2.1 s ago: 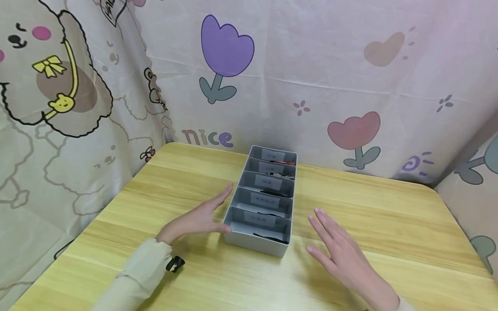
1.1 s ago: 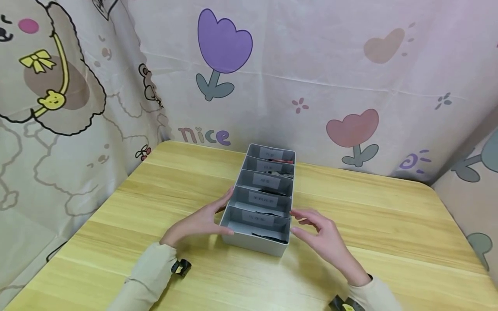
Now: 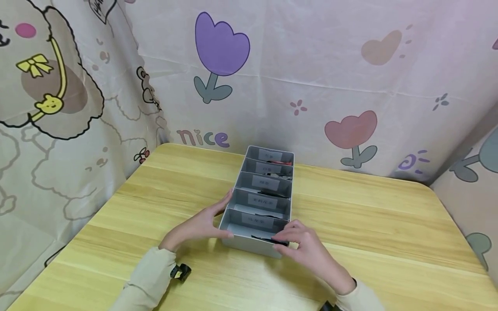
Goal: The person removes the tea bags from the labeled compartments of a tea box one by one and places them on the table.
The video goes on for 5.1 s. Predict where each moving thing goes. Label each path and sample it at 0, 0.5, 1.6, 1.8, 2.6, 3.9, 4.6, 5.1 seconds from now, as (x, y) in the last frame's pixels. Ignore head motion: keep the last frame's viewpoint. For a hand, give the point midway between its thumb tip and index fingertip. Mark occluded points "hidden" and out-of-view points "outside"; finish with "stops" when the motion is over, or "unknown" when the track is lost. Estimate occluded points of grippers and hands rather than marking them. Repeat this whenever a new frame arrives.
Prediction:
tea bag with yellow label: (269, 240) (269, 241) hidden hidden (310, 206) (308, 206) stops

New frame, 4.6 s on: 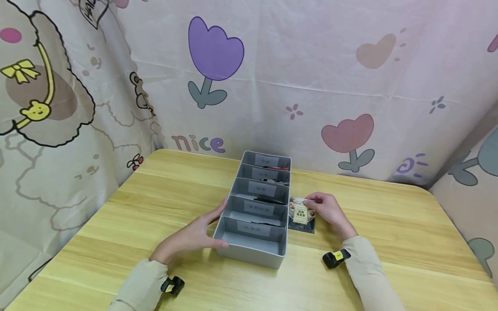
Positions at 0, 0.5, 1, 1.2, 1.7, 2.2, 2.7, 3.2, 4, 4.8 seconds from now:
right hand: (302, 202) (303, 199) (304, 198) (304, 198) (306, 197) (297, 202) (282, 214) (273, 226) (273, 229) (276, 224)

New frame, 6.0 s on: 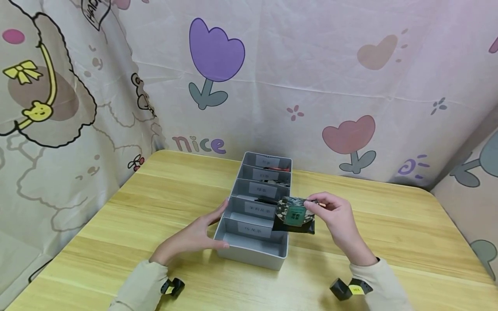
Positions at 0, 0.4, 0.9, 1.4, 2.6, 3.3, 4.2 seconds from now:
tea bag with teal label: (294, 215) (300, 212) (306, 210) (310, 211) (330, 214) (332, 219) (331, 222)
right hand: (302, 204) (308, 200) (312, 198) (315, 197) (333, 202) (336, 208) (337, 210)

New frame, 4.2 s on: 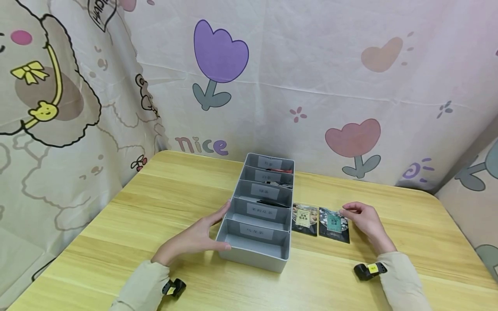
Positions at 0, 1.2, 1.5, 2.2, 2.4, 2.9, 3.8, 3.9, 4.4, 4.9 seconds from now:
right hand: (339, 212) (332, 205) (321, 205) (285, 209) (282, 209) (275, 210) (275, 210) (275, 209) (276, 204) (280, 195)

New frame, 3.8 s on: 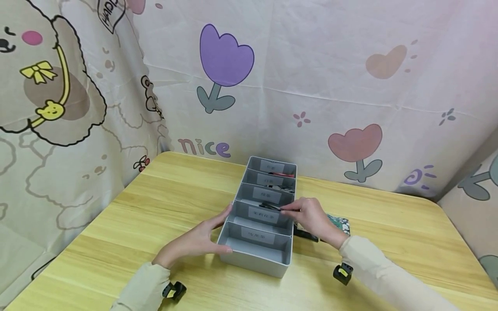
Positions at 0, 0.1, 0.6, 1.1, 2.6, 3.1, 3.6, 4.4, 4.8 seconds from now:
tea bag with green label: (272, 206) (272, 207) (274, 205) (277, 200) (286, 211) (289, 213) (293, 212) (321, 216) (340, 218)
right hand: (277, 213) (277, 213) (277, 208) (283, 198) (294, 199) (296, 201) (301, 199) (329, 203) (348, 204)

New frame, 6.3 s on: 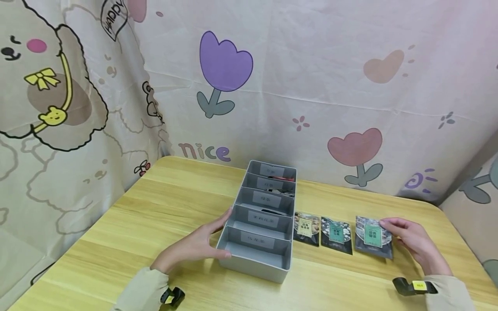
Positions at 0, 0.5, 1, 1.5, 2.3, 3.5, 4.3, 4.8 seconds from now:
tea bag with green label: (369, 234) (369, 238) (369, 241) (369, 243) stops

